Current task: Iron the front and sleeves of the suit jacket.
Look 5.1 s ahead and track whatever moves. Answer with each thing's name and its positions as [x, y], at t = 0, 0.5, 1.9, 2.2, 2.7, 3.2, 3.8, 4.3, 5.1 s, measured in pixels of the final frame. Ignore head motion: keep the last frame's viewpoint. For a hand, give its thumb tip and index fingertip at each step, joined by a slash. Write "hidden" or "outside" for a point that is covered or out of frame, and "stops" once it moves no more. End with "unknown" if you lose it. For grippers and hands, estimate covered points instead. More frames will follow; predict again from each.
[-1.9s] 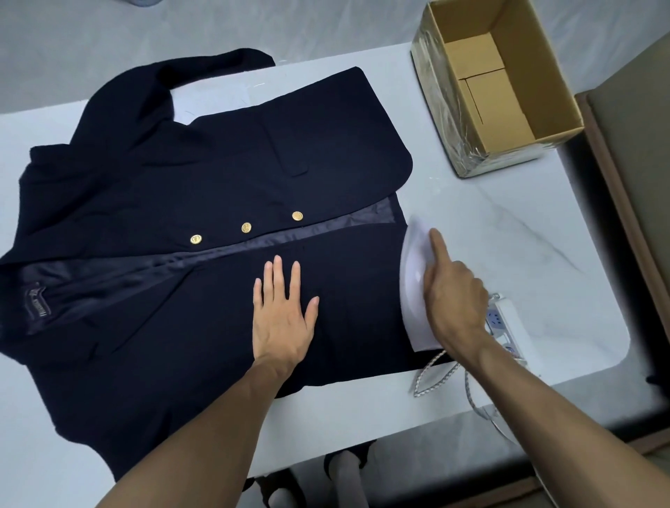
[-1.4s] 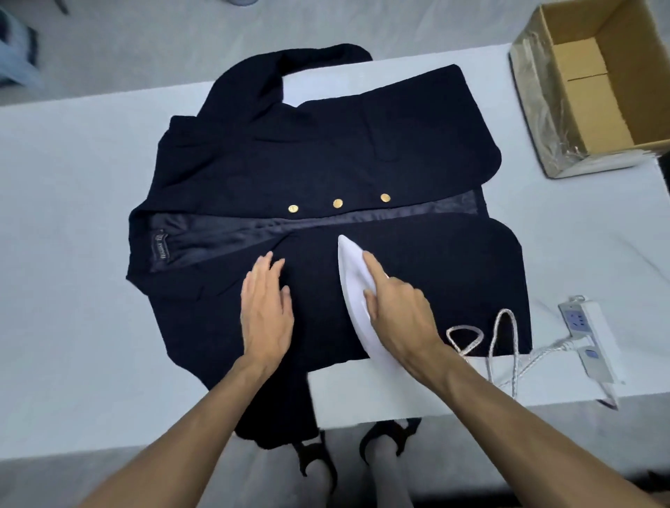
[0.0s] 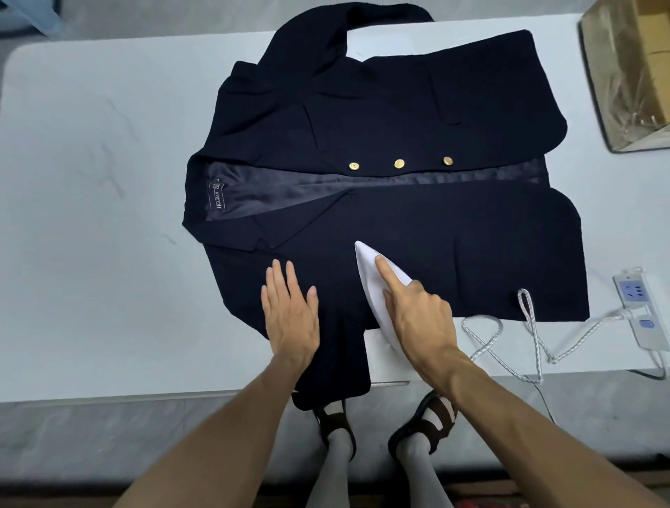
white corded clothes iron: [385, 300] [362, 308] [483, 286] [499, 294] [517, 296] [569, 292] [557, 293] [517, 292] [509, 225]
left hand: [307, 290]/[284, 269] [302, 284]/[282, 262] [363, 284]/[340, 256] [418, 275]/[392, 245] [452, 279]/[432, 243] [463, 282]/[438, 244] [462, 281]/[437, 245] [452, 278]/[440, 244] [366, 247]/[360, 223]
right hand: [399, 293]/[385, 253] [364, 296]/[354, 257] [484, 270]/[483, 234] [507, 276]/[511, 242] [522, 281]/[529, 244] [587, 278]/[599, 246] [570, 276]/[575, 241] [521, 276]/[525, 239] [519, 187]/[518, 168]

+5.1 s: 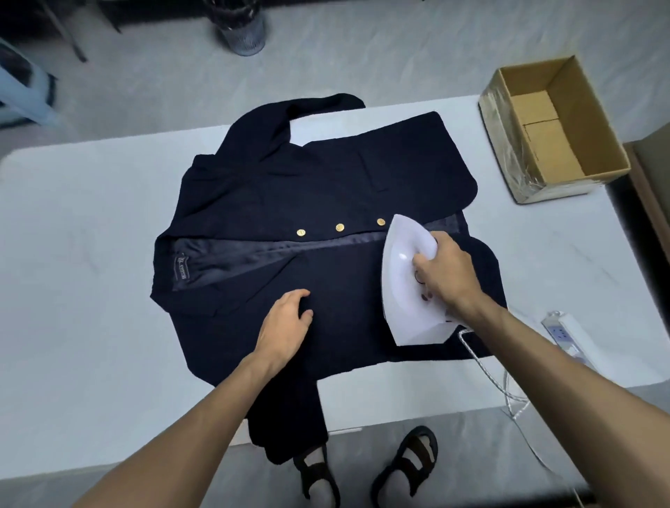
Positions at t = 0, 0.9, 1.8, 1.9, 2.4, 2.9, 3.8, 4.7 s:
white corded clothes iron: [414, 283] [332, 236] [232, 229] [217, 228] [191, 234] [203, 214] [209, 207] [228, 206]
left hand: [306, 306]/[302, 284] [264, 253]/[256, 229] [179, 254]/[156, 232] [177, 253]/[154, 231] [176, 262]/[152, 241] [174, 259]/[152, 240] [176, 218]/[164, 205] [181, 222]/[176, 201]
right hand: [414, 254]/[417, 235] [327, 215]/[328, 199] [226, 216]/[218, 190] [210, 214]/[207, 189] [183, 232]/[162, 205] [202, 205]/[178, 182] [209, 201]/[187, 175] [229, 203]/[213, 173]

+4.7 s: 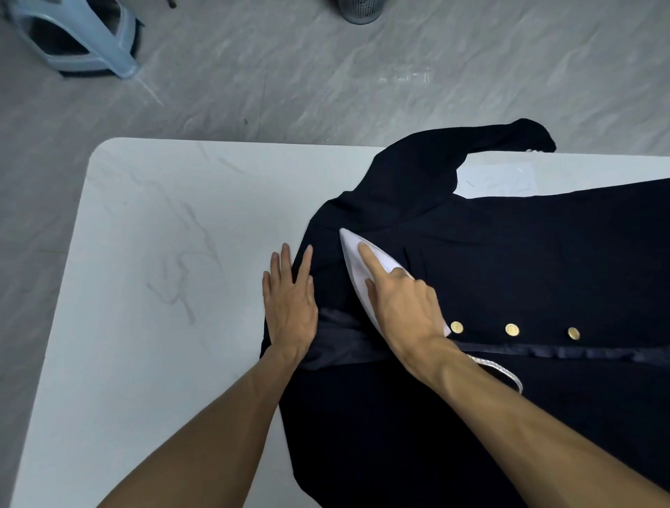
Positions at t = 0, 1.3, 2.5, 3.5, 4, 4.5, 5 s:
white corded clothes iron: [384, 287] [424, 302] [513, 325] [544, 319] [592, 325] [572, 342] [582, 365]
left hand: [303, 278]/[300, 248] [357, 275]/[342, 245] [366, 275]/[351, 244] [423, 298]/[412, 262] [433, 297]/[420, 261] [488, 319]/[475, 275] [486, 317]/[477, 274]
right hand: [384, 281]/[370, 237] [418, 279]/[405, 244] [506, 303]/[495, 260] [561, 297]/[550, 253] [595, 306]/[591, 255] [576, 327]/[577, 276] [585, 353]/[587, 297]

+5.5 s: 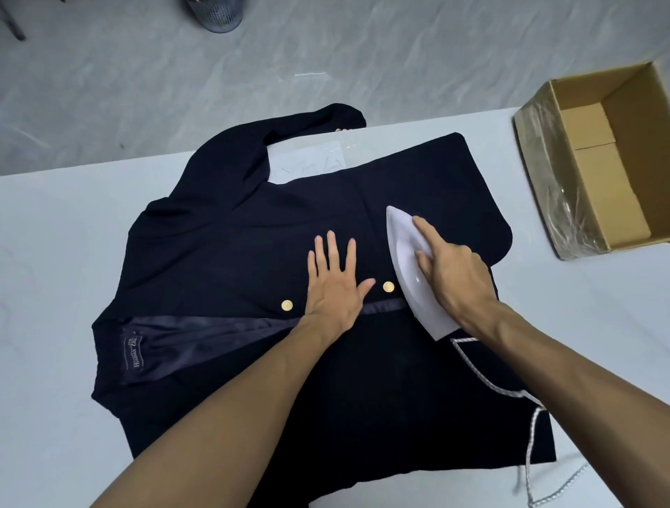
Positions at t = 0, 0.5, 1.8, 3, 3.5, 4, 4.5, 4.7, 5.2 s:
white corded clothes iron: [423, 272] [406, 260] [465, 252] [446, 255] [488, 241] [480, 231] [452, 237] [485, 229] [411, 220]
left hand: [367, 275]/[344, 236] [362, 281]/[332, 240] [368, 276]/[333, 239] [393, 242]/[377, 213] [399, 240]/[384, 212] [395, 241]/[379, 213] [389, 241]/[369, 215] [390, 241]/[371, 215] [300, 243]/[290, 218]
right hand: [427, 248]/[421, 215] [401, 242]/[390, 213] [470, 228]/[466, 198] [457, 232]/[452, 197] [502, 219]/[498, 184] [494, 205]/[492, 174] [454, 216]/[450, 182] [499, 205]/[495, 173] [409, 209]/[407, 190]

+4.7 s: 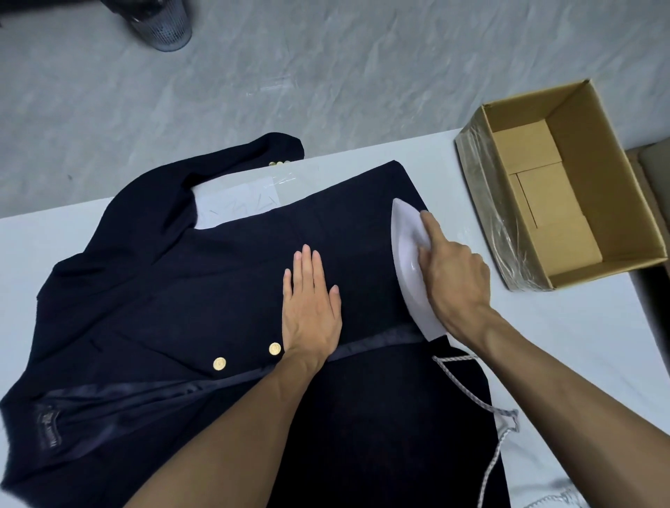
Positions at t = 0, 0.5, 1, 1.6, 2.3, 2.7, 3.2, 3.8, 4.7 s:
white corded clothes iron: [422, 270] [333, 273] [185, 292] [173, 293] [189, 287] [183, 287] [193, 288] [247, 269] [243, 273]
left hand: [327, 284]/[307, 256] [222, 299]/[210, 271] [122, 289]/[106, 265] [119, 292]/[102, 268] [137, 288]/[129, 259] [160, 283]/[158, 243] [162, 270]/[156, 241] [191, 270]/[188, 238] [217, 270]/[204, 241]
right hand: [433, 244]/[427, 209] [328, 262]/[328, 239] [174, 278]/[147, 247] [158, 286]/[126, 257] [194, 270]/[172, 222] [179, 271]/[174, 225] [199, 271]/[181, 232] [255, 251]/[234, 207] [252, 256]/[233, 212]

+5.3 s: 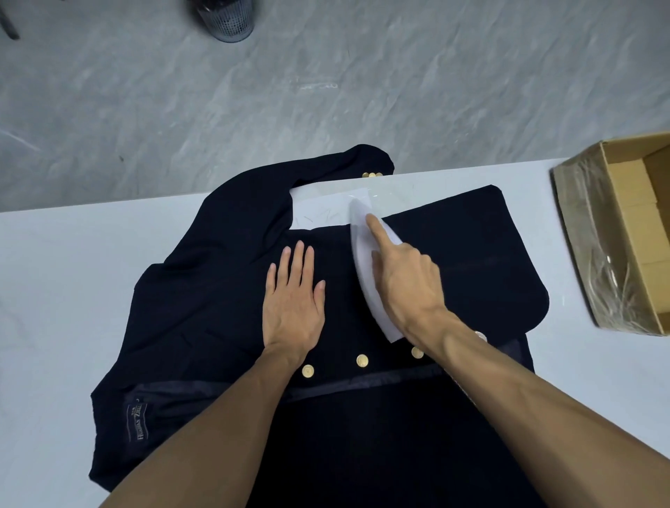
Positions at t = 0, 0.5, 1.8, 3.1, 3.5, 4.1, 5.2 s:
white corded clothes iron: [383, 271] [421, 266] [485, 245] [481, 251] [484, 260] [466, 267] [506, 269]
left hand: [315, 279]/[300, 248] [315, 280]/[302, 250] [389, 265]/[375, 235] [382, 264]/[370, 234] [394, 265]/[370, 235] [397, 267]/[373, 234] [440, 277]/[429, 240]
right hand: [382, 257]/[370, 212] [434, 240]/[418, 200] [503, 219]/[489, 181] [496, 226]/[481, 183] [502, 241]/[487, 197] [476, 241]/[458, 199] [519, 238]/[511, 200]

